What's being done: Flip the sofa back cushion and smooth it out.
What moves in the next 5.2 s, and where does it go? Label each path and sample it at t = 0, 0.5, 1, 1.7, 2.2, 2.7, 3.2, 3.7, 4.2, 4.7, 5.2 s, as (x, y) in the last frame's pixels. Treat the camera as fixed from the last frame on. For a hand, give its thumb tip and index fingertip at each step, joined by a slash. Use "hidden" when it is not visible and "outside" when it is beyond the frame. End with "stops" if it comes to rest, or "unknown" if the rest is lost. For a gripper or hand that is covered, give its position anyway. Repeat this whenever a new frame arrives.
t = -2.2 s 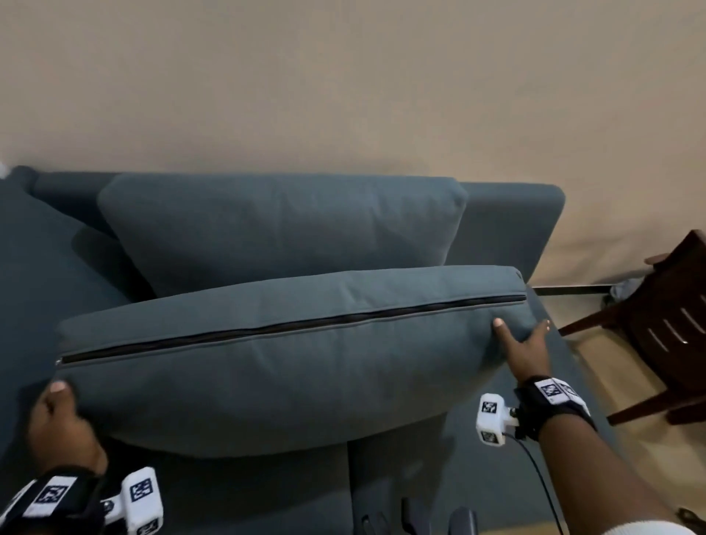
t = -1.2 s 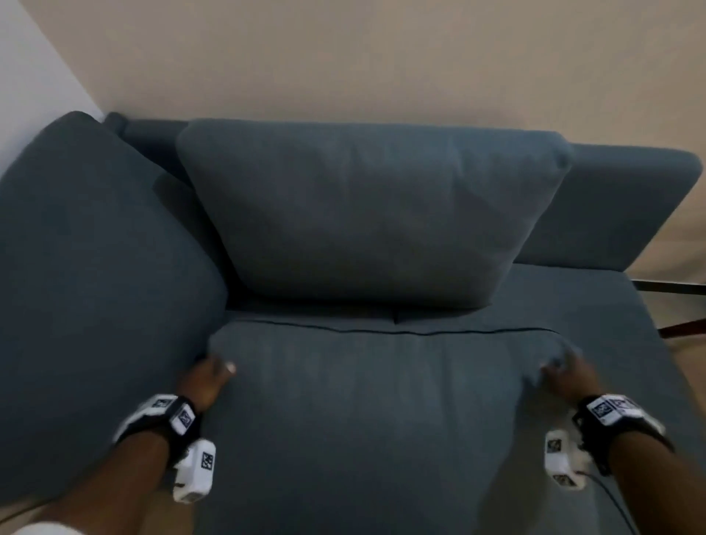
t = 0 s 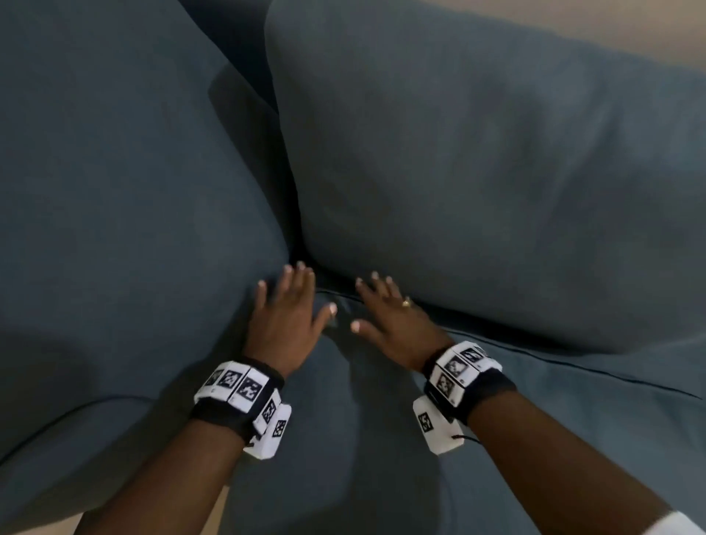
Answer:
left hand: (327, 313)/(311, 286) (409, 376)/(390, 330) (514, 396)/(489, 341) (668, 473)/(634, 400) outside outside/(705, 469) (645, 512)/(632, 451) (466, 466)/(442, 409) (350, 444)/(328, 393) (287, 493)/(265, 436) (295, 504)/(273, 452)
right hand: (355, 330)/(359, 288) (429, 381)/(428, 339) (557, 395)/(542, 351) outside/(680, 395) outside outside (678, 502)/(688, 456) (544, 472)/(560, 418) (386, 460)/(401, 399) (298, 496)/(297, 434) (354, 511)/(355, 452)

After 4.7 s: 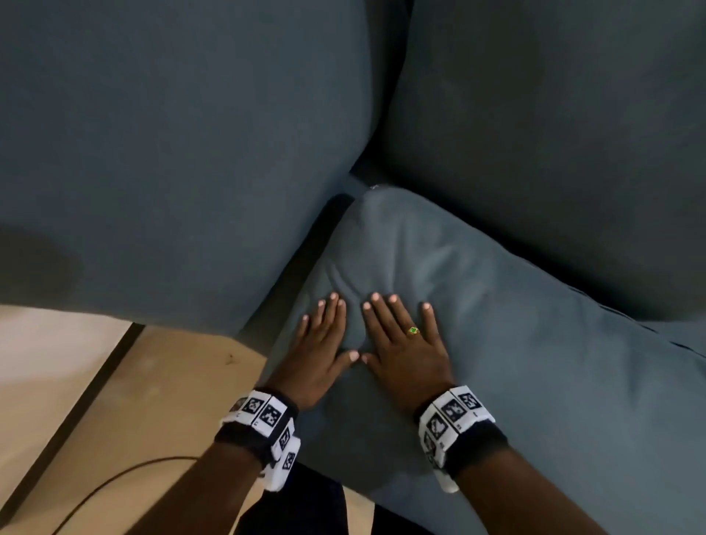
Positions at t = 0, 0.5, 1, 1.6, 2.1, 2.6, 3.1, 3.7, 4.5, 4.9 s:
left hand: (352, 339)/(333, 291) (356, 351)/(343, 303) (493, 424)/(496, 368) (614, 482)/(617, 420) outside outside outside outside/(641, 516) (407, 465)/(396, 416) (322, 446)/(303, 399)
right hand: (360, 346)/(366, 293) (411, 369)/(423, 319) (527, 436)/(556, 389) (652, 480)/(692, 444) outside outside outside outside (429, 482)/(451, 443) (358, 453)/(360, 408)

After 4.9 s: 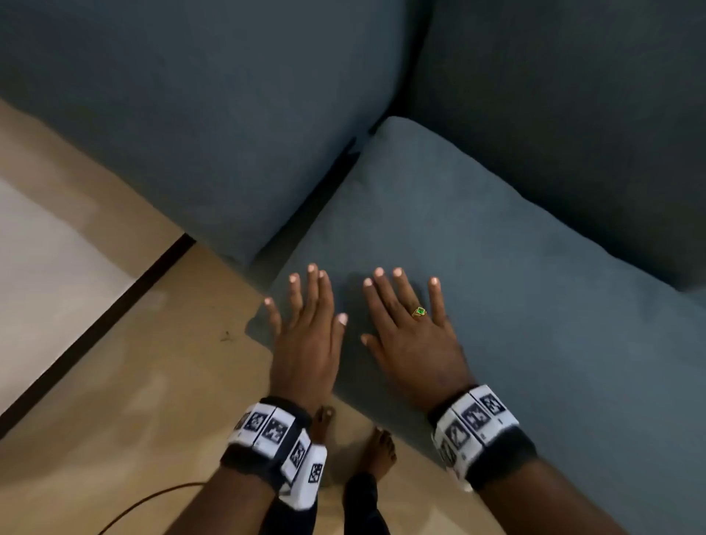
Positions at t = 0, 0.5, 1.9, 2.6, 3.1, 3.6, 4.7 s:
blue-gray zippered sofa cushion: (502, 331) (502, 331) (502, 331) (502, 331) (502, 331) (502, 331) (519, 332)
left hand: (338, 313)/(321, 275) (265, 316)/(251, 288) (471, 438)/(491, 400) (585, 520)/(645, 502) outside outside (405, 362)/(404, 392)
right hand: (371, 334)/(377, 282) (283, 316)/(276, 272) (485, 475)/(490, 433) (594, 526)/(652, 511) outside outside (570, 481)/(539, 515)

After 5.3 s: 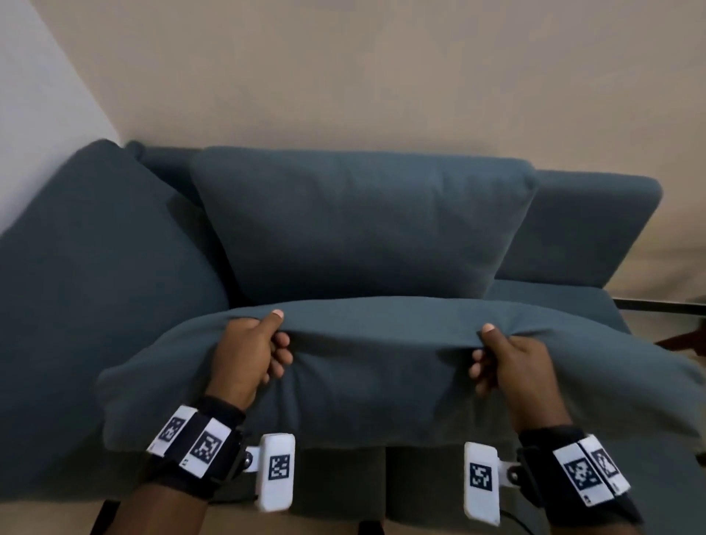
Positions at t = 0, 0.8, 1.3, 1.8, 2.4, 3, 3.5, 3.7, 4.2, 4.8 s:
blue-gray zippered sofa cushion: (392, 370) (384, 333) (397, 325) (389, 324) (409, 324) (396, 329) (370, 331) (354, 324) (341, 322) (355, 324)
left hand: (276, 312)/(283, 343) (288, 267)/(277, 262) (166, 256)/(167, 262) (160, 276)/(177, 277) (164, 279)/(160, 256) (284, 280)/(261, 255) (378, 315)/(349, 251) (406, 319)/(377, 247) (491, 340)/(485, 256) (453, 288)/(442, 247)
right hand: (486, 329)/(476, 358) (326, 263)/(348, 248) (199, 284)/(231, 254) (143, 273)/(141, 229) (208, 269)/(215, 226) (309, 249)/(322, 220) (374, 266)/(381, 242) (411, 264)/(419, 240) (524, 248)/(537, 222) (596, 229)/(612, 215)

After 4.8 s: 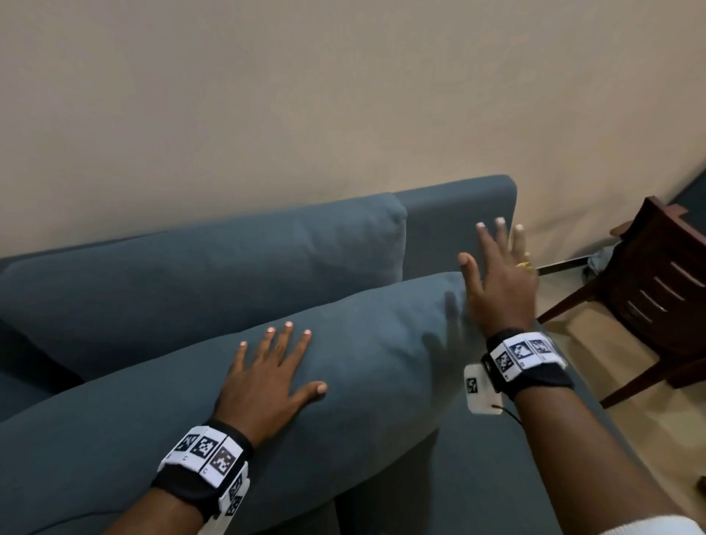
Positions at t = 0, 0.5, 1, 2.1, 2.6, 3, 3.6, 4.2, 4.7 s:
blue-gray zippered sofa cushion: (259, 414) (255, 415) (246, 424) (167, 452) (220, 434) (219, 439) (256, 455) (312, 472) (312, 472)
left hand: (321, 381)/(307, 327) (257, 389)/(248, 340) (82, 441)/(81, 399) outside outside outside outside (185, 533)/(159, 497) (144, 460)/(148, 433)
right hand: (447, 270)/(461, 247) (354, 320)/(368, 284) (227, 373)/(257, 325) outside (87, 459)/(108, 400) (418, 338)/(463, 301) (519, 343)/(527, 368) (388, 431)/(398, 387) (248, 452)/(236, 398)

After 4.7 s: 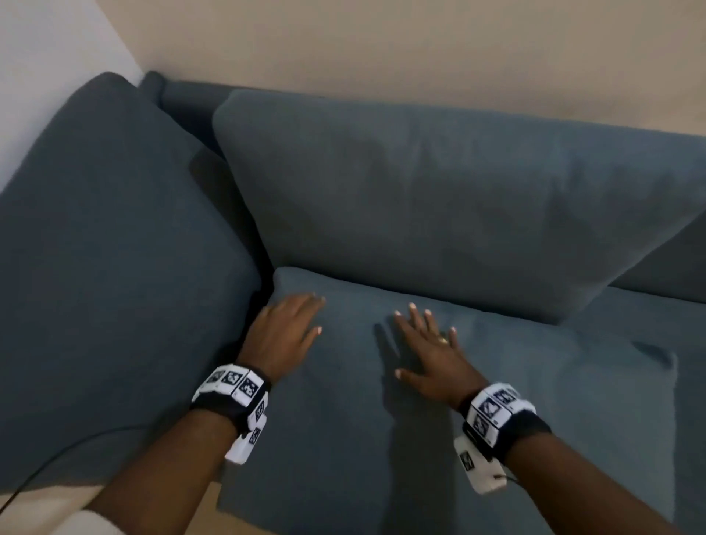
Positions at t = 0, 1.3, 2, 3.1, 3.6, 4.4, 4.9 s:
left hand: (316, 334)/(319, 308) (421, 344)/(406, 312) (531, 366)/(507, 322) (604, 452)/(605, 401) (537, 410)/(514, 363) (314, 353)/(306, 318) (261, 395)/(253, 367)
right hand: (405, 374)/(409, 316) (424, 346)/(433, 313) (542, 350)/(548, 322) (636, 437)/(659, 404) (569, 415)/(576, 378) (356, 358)/(375, 318) (284, 417)/(290, 370)

